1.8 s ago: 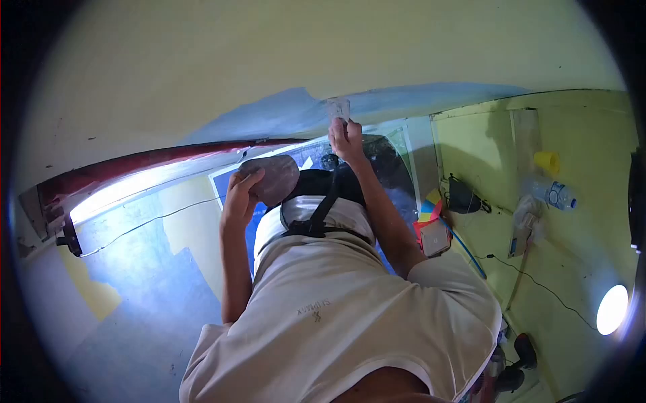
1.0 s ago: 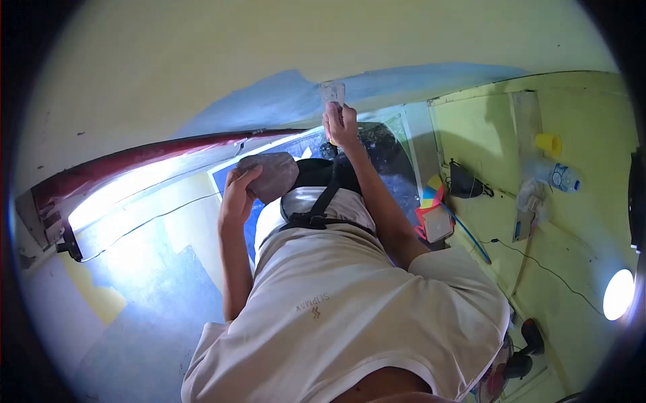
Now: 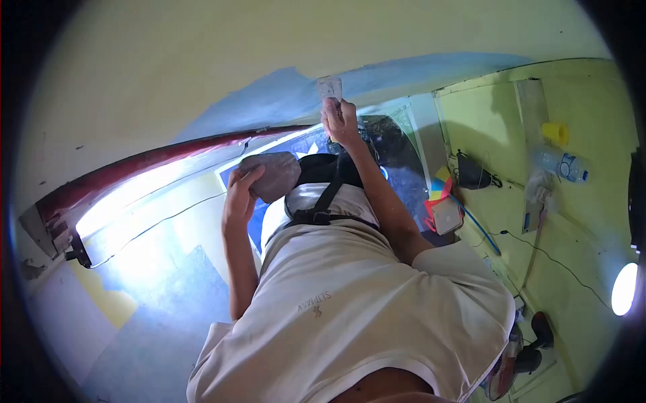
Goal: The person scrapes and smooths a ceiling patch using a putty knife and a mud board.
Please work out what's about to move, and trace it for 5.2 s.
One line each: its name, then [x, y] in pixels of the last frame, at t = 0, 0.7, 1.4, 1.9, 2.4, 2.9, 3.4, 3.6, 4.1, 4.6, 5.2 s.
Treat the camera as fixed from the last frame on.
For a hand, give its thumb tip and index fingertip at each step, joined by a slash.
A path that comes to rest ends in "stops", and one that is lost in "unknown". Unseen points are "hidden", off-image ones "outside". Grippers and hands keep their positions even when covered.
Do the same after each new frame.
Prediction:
right hand: [325, 100]/[326, 114] [323, 103]/[324, 117] [325, 101]/[324, 118] [324, 101]/[325, 121] [321, 102]/[322, 118] [320, 99]/[319, 117] [316, 102]/[316, 118] [315, 100]/[316, 117] [315, 101]/[316, 120] [312, 99]/[312, 117] [312, 97]/[311, 115]

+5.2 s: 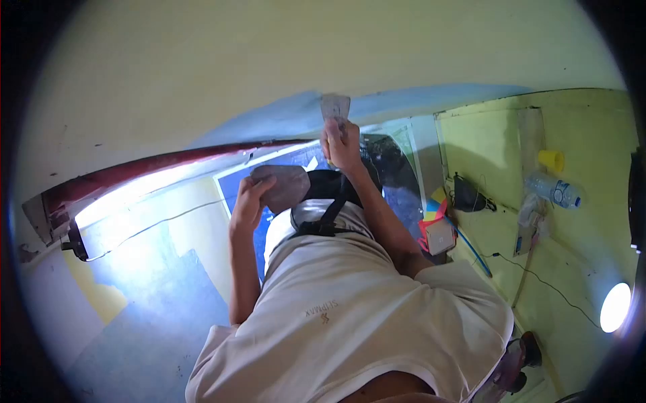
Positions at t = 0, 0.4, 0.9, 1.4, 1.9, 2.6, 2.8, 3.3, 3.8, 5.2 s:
putty knife with yellow handle: [334, 118] [334, 119] [331, 116] [333, 114] [336, 115] [326, 114] [329, 111] [303, 115] [318, 114] [334, 115]
gray sandpaper sheet: [282, 186] [287, 189] [282, 190] [275, 189] [274, 189] [275, 185] [274, 183] [265, 183] stops
left hand: [272, 179]/[276, 174] [279, 183]/[282, 181] [273, 181]/[279, 178] [265, 182]/[271, 176] [265, 182]/[270, 178] [264, 178]/[269, 174] [262, 178]/[269, 172] [254, 178]/[260, 171] [249, 179]/[255, 171] [249, 177]/[255, 167]
right hand: [328, 119]/[325, 135] [328, 120]/[326, 140] [324, 118]/[325, 139] [326, 117]/[326, 136] [327, 118]/[326, 138] [320, 119]/[322, 142] [320, 117]/[321, 139] [298, 125]/[302, 144] [314, 119]/[317, 142] [329, 118]/[332, 140]

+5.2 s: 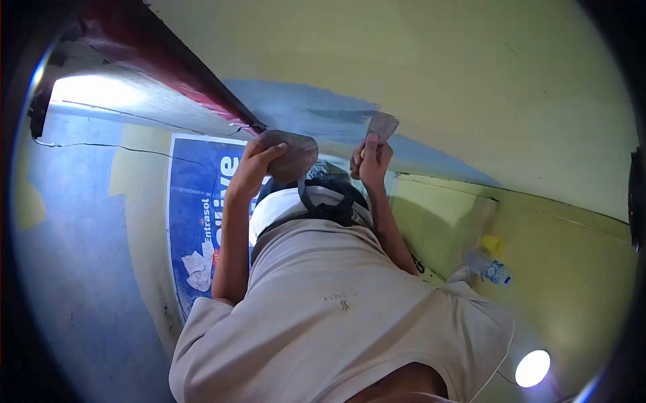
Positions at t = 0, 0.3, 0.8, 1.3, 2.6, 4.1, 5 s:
putty knife with yellow handle: [376, 135] [376, 134] [379, 132] [381, 132] [405, 173] [371, 154] [377, 144]
gray sandpaper sheet: [290, 155] [295, 154] [302, 153] [307, 150] [328, 105] [318, 107] [296, 150]
left hand: [283, 142]/[290, 138] [288, 143]/[294, 138] [298, 144]/[301, 140] [303, 139]/[308, 135] [319, 97]/[345, 92] [301, 98]/[312, 95] [292, 140]/[292, 140]
right hand: [374, 135]/[361, 152] [374, 132]/[360, 150] [375, 136]/[362, 150] [377, 132]/[364, 149] [402, 170]/[390, 183] [367, 155]/[364, 159] [374, 143]/[365, 153]

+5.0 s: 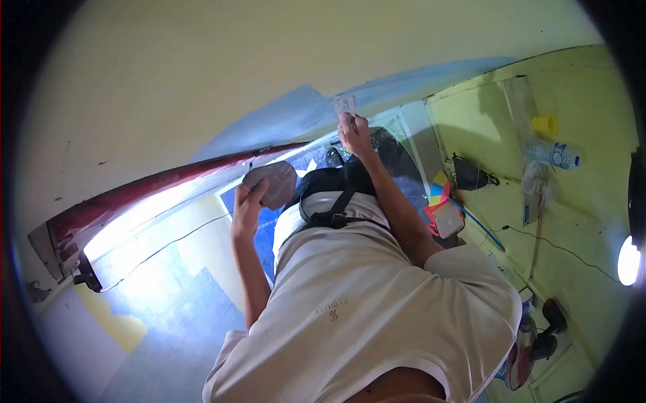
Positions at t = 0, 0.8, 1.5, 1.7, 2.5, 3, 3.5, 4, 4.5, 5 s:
gray sandpaper sheet: [272, 183] [270, 185] [283, 175] [284, 174] [292, 173] [293, 171] [303, 173] [303, 173] [289, 175] [292, 180]
left hand: [261, 180]/[264, 177] [261, 182]/[263, 177] [274, 172]/[279, 162] [280, 168]/[280, 158] [294, 170]/[293, 161] [297, 169]/[293, 159] [304, 175]/[292, 158] [304, 176]/[296, 160] [291, 173]/[288, 162] [293, 179]/[289, 166]

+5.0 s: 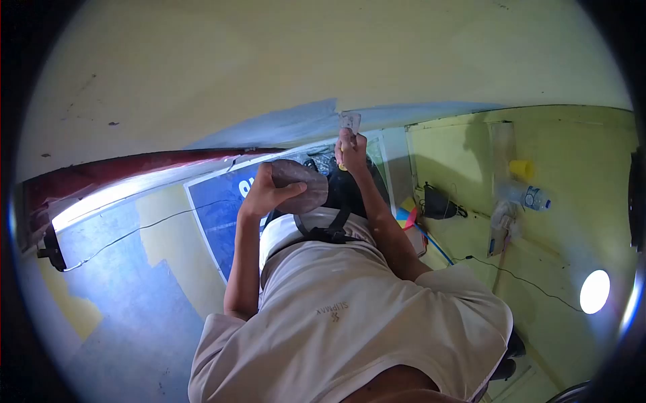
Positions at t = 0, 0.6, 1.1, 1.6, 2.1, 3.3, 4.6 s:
putty knife with yellow handle: [348, 130] [348, 127] [349, 127] [343, 129] [338, 129] [346, 134] [363, 143]
gray sandpaper sheet: [300, 186] [300, 185] [291, 186] [295, 191] [298, 181] [308, 182] [336, 173]
left hand: [303, 186]/[298, 172] [306, 190]/[302, 178] [298, 190]/[288, 166] [297, 194]/[298, 184] [302, 191]/[308, 180] [308, 183]/[309, 174] outside
right hand: [344, 130]/[341, 146] [342, 129]/[339, 147] [344, 128]/[337, 144] [337, 133]/[334, 153] [332, 132]/[332, 151] [340, 133]/[338, 154] [345, 156]/[349, 160]

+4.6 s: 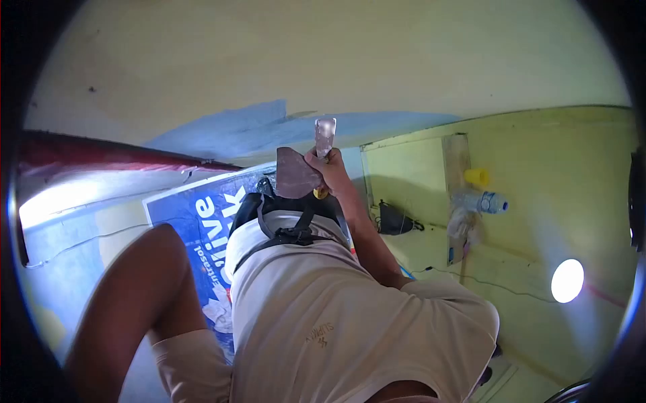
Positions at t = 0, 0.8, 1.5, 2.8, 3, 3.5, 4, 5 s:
putty knife with yellow handle: [324, 144] [305, 143] [302, 143] [303, 141] [304, 144] [302, 141] [303, 142] [304, 133]
gray sandpaper sheet: [297, 173] [277, 168] [273, 155] [264, 182] [260, 181] [256, 177] [255, 173] [257, 179]
right hand: [306, 157]/[310, 160] [288, 155]/[292, 158] [285, 146]/[289, 154] [300, 143]/[294, 153] [301, 144]/[295, 157] [298, 143]/[292, 157] [297, 140]/[293, 154] [299, 136]/[295, 153]

